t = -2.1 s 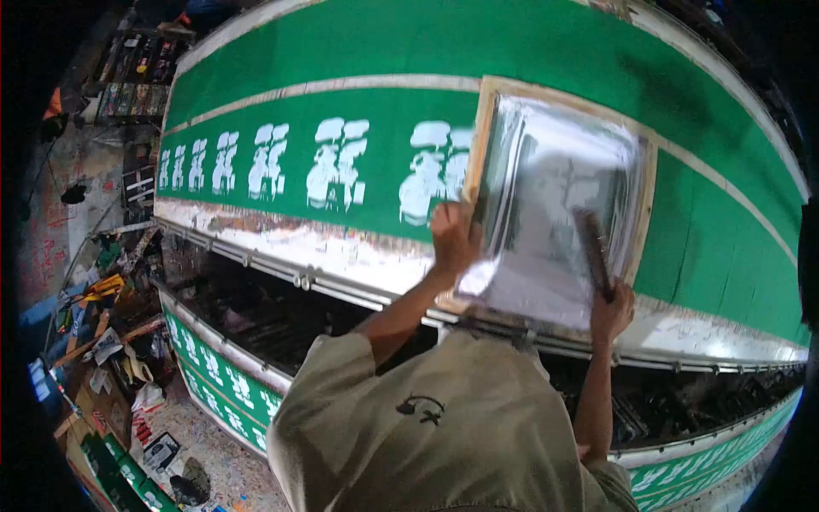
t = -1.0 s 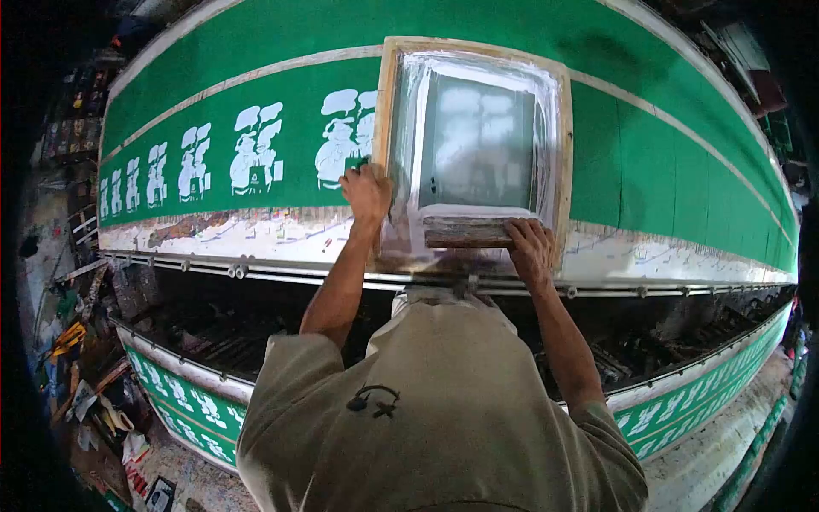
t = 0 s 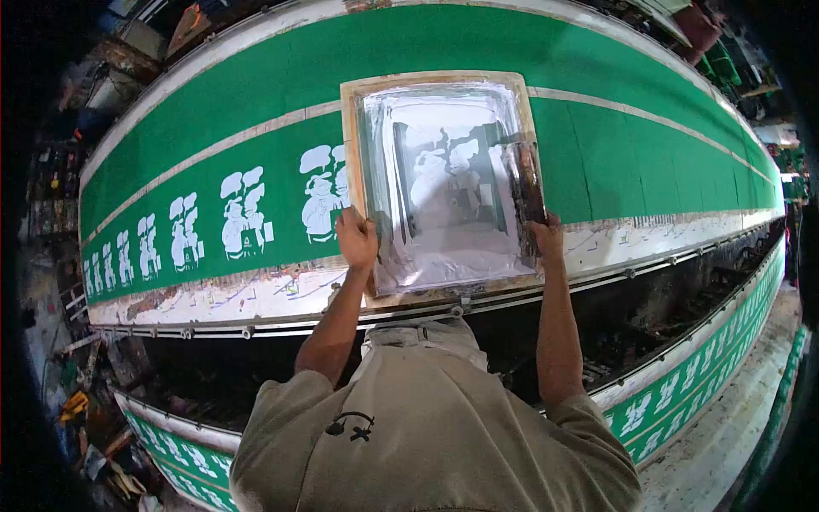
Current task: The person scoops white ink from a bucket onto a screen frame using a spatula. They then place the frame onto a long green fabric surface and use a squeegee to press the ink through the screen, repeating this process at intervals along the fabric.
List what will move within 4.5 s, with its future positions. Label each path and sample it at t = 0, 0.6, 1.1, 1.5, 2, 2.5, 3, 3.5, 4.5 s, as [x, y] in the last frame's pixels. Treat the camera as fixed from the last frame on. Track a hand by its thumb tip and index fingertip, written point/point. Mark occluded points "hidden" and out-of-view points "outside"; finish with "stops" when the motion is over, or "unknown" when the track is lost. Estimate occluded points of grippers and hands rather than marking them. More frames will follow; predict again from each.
wooden screen printing frame: [443, 183] [443, 187] [443, 187] [442, 184] [497, 172] [539, 178] [552, 163] [563, 181] [618, 169]
wooden-handled squeegee: [529, 192] [434, 128] [451, 244] [449, 177] [573, 168] [591, 201] [544, 148] [564, 234] [654, 177]
left hand: [371, 220]/[355, 212] [410, 134]/[398, 124] [390, 233]/[383, 232] [372, 228]/[356, 221] [431, 196]/[412, 190] [487, 209]/[474, 196] [529, 149]/[516, 141] [502, 200]/[486, 200] [579, 185]/[567, 176]
right hand: [529, 225]/[532, 213] [467, 130]/[468, 125] [493, 243]/[488, 235] [483, 172]/[475, 160] [572, 201]/[570, 194] [601, 224]/[602, 213] [568, 149]/[568, 144] [592, 235]/[591, 228] [655, 192]/[653, 191]

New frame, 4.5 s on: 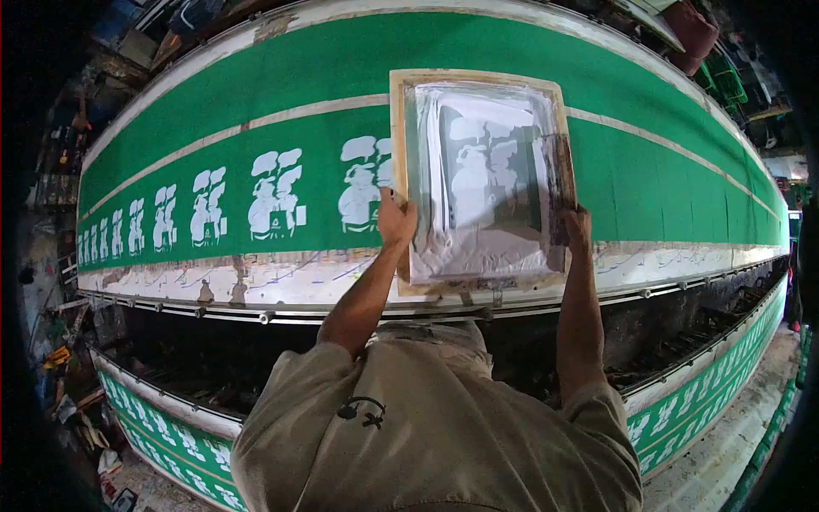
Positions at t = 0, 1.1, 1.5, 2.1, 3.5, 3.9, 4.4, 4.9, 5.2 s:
wooden screen printing frame: [484, 179] [489, 187] [484, 192] [503, 181] [588, 194] [578, 193] [586, 190] [635, 199] [635, 199]
wooden-handled squeegee: [561, 189] [487, 259] [494, 265] [576, 208] [588, 254] [591, 249] [625, 199] [671, 222] [648, 208]
left hand: [406, 201]/[390, 190] [460, 273]/[449, 253] [407, 223]/[394, 216] [434, 209]/[420, 194] [570, 262]/[564, 249] [520, 217]/[508, 206] [539, 211]/[525, 199] [608, 218]/[600, 205] [644, 201]/[635, 185]
right hand: [559, 210]/[560, 209] [519, 260]/[518, 251] [525, 264]/[523, 254] [579, 220]/[583, 214] [606, 254]/[611, 250] [612, 247]/[612, 240] [632, 216]/[636, 207] [671, 239]/[669, 233] [666, 220]/[666, 213]

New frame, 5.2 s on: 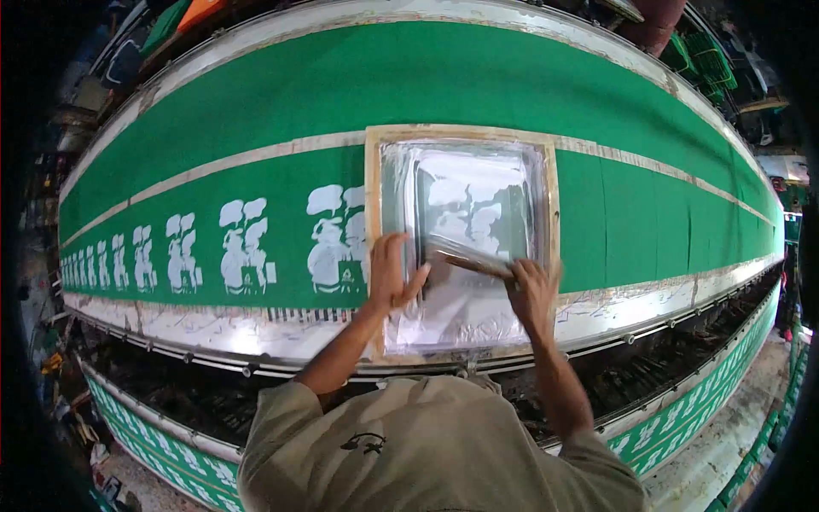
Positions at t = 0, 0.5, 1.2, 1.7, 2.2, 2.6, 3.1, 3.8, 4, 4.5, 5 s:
wooden screen printing frame: [463, 241] [463, 241] [457, 241] [531, 226] [557, 241] [557, 238] [557, 238] [560, 243] [587, 240] [634, 245] [645, 236]
wooden-handled squeegee: [471, 261] [460, 316] [467, 232] [613, 241] [613, 265] [583, 165] [567, 308] [588, 207] [642, 253] [673, 262] [642, 187]
left hand: [424, 264]/[408, 241] [441, 324]/[425, 306] [383, 282]/[362, 271] [455, 258]/[439, 245] [504, 283]/[492, 268] [568, 178]/[557, 168] [538, 314]/[532, 303] [508, 271]/[491, 262] [545, 264]/[535, 257] [596, 267]/[593, 257] [638, 191]/[627, 181]
right hand: [506, 278]/[509, 266] [491, 314]/[498, 306] [500, 235]/[499, 222] [606, 283]/[606, 276] [613, 296]/[619, 281] [598, 180]/[600, 178] [590, 304]/[592, 300] [611, 229]/[611, 221] [646, 277]/[643, 264] [671, 284]/[670, 273] [652, 194]/[654, 189]

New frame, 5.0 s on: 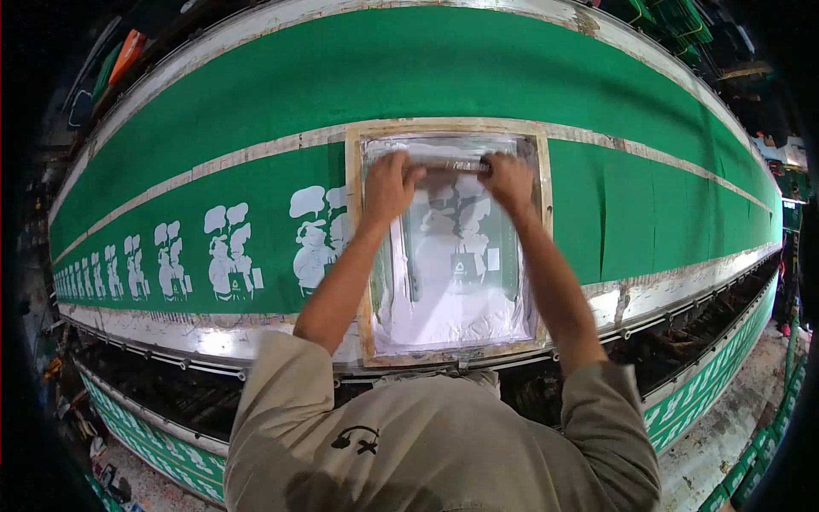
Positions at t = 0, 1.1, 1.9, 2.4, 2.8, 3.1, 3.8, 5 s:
wooden screen printing frame: [449, 238] [452, 241] [551, 236] [549, 233] [549, 233] [547, 231] [612, 220] [640, 240]
wooden-handled squeegee: [449, 165] [457, 187] [607, 258] [568, 198] [558, 308] [567, 315] [666, 228] [634, 300]
left hand: [426, 173]/[411, 162] [369, 284]/[352, 278] [492, 276]/[482, 262] [555, 198]/[542, 185] [527, 308]/[517, 298] [491, 274]/[479, 269] [580, 244]/[568, 237] [624, 309]/[619, 296]
right hand: [480, 171]/[487, 163] [497, 201]/[495, 187] [609, 285]/[610, 274] [583, 198]/[591, 192] [589, 306]/[590, 300] [591, 309]/[592, 301] [664, 251]/[662, 241] [647, 295]/[649, 290]

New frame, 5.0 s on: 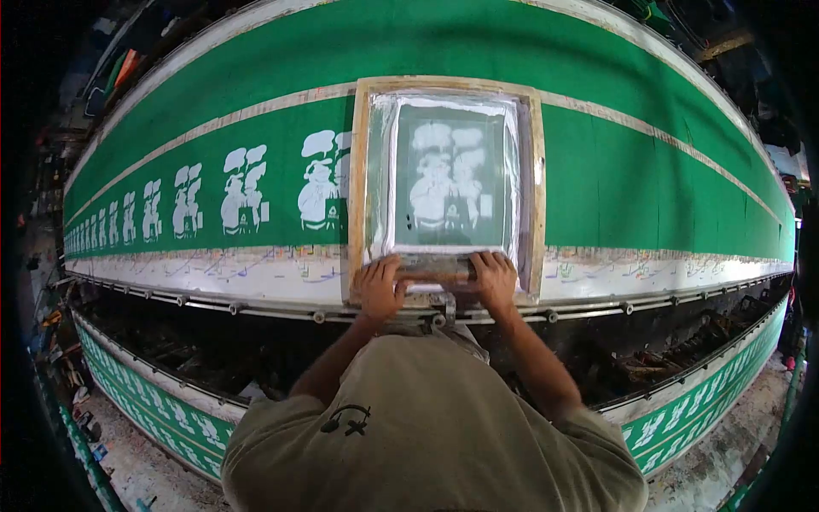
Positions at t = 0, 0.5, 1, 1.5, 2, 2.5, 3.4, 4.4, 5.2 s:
wooden screen printing frame: [447, 189] [444, 185] [475, 185] [548, 193] [547, 194] [547, 194] [595, 189] [643, 196] [636, 201]
wooden-handled squeegee: [435, 271] [448, 227] [548, 203] [612, 224] [560, 134] [556, 262] [654, 211] [636, 173] [632, 239]
left hand: [409, 278]/[398, 259] [362, 222]/[351, 217] [392, 206]/[379, 197] [485, 218]/[472, 200] [551, 128]/[535, 119] [515, 235]/[502, 227] [545, 208]/[532, 196] [629, 173]/[621, 162] [593, 230]/[584, 220]
right hand: [472, 269]/[475, 262] [485, 230]/[482, 215] [552, 232]/[553, 224] [610, 249]/[617, 235] [583, 138]/[581, 136] [589, 266]/[588, 260] [649, 234]/[648, 225] [649, 179]/[648, 173] [654, 242]/[654, 231]

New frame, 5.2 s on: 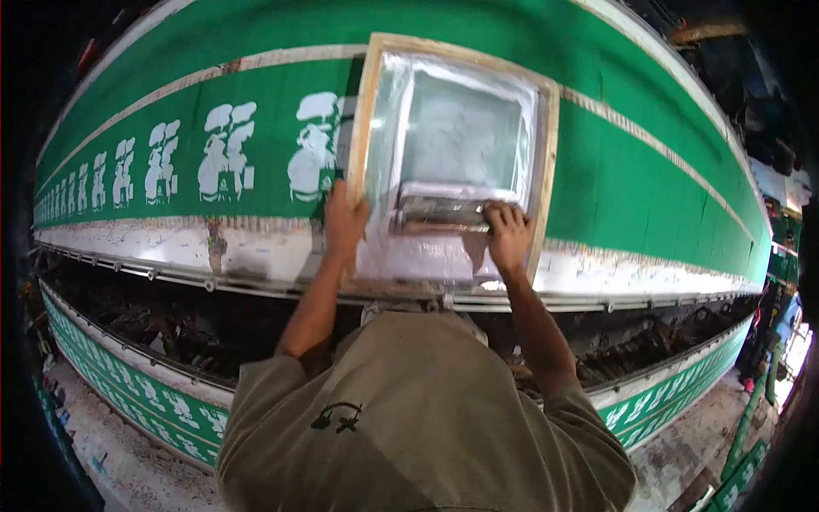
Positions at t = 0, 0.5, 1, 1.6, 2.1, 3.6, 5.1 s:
wooden screen printing frame: [448, 164] [479, 162] [564, 196] [573, 178] [579, 203] [646, 206] [643, 205]
wooden-handled squeegee: [448, 215] [549, 202] [619, 229] [567, 156] [555, 257] [633, 226] [649, 187]
left hand: [364, 200]/[349, 189] [383, 184]/[369, 173] [490, 210]/[477, 191] [554, 154]/[545, 141] [516, 211]/[502, 203] [625, 221]/[621, 204] [591, 218]/[583, 210]
right hand: [490, 223]/[488, 207] [547, 227]/[558, 205] [611, 253]/[613, 243] [588, 165]/[588, 159] [582, 269]/[583, 261] [648, 247]/[654, 235] [661, 212]/[661, 203]

